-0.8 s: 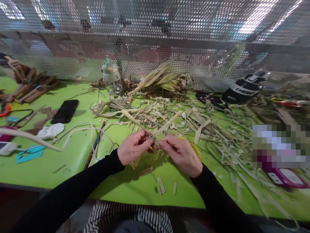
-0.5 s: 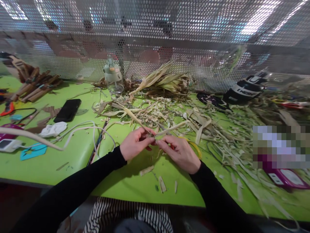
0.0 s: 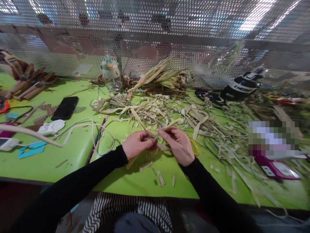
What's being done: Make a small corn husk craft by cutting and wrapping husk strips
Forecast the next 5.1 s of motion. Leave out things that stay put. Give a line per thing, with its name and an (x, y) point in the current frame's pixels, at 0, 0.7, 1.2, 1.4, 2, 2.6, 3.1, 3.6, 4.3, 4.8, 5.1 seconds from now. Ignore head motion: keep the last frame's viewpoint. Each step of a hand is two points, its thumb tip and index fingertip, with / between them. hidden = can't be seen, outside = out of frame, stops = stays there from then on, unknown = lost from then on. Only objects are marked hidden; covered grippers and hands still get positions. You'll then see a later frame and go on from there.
small corn husk craft with loose strips: (155, 137) (159, 144) (153, 137) (154, 138) (149, 136) (153, 136) (150, 132) (154, 137) (152, 139) (158, 144) (160, 146)
left hand: (159, 140)/(155, 139) (163, 143)/(162, 147) (156, 137)/(155, 136) (160, 141)/(155, 140) (150, 129)/(150, 126) (156, 138)/(153, 136) (150, 129)/(147, 129) (157, 140)/(154, 140) (157, 142)/(152, 142) (158, 143)/(158, 151) (161, 146)/(158, 155)
right hand: (160, 131)/(159, 133) (155, 132)/(155, 135) (160, 132)/(161, 136) (158, 135)/(159, 139) (146, 143)/(149, 143) (155, 135)/(158, 136) (155, 138)/(156, 138) (158, 134)/(161, 130) (155, 139)/(149, 135) (160, 132)/(155, 128) (163, 134)/(155, 133)

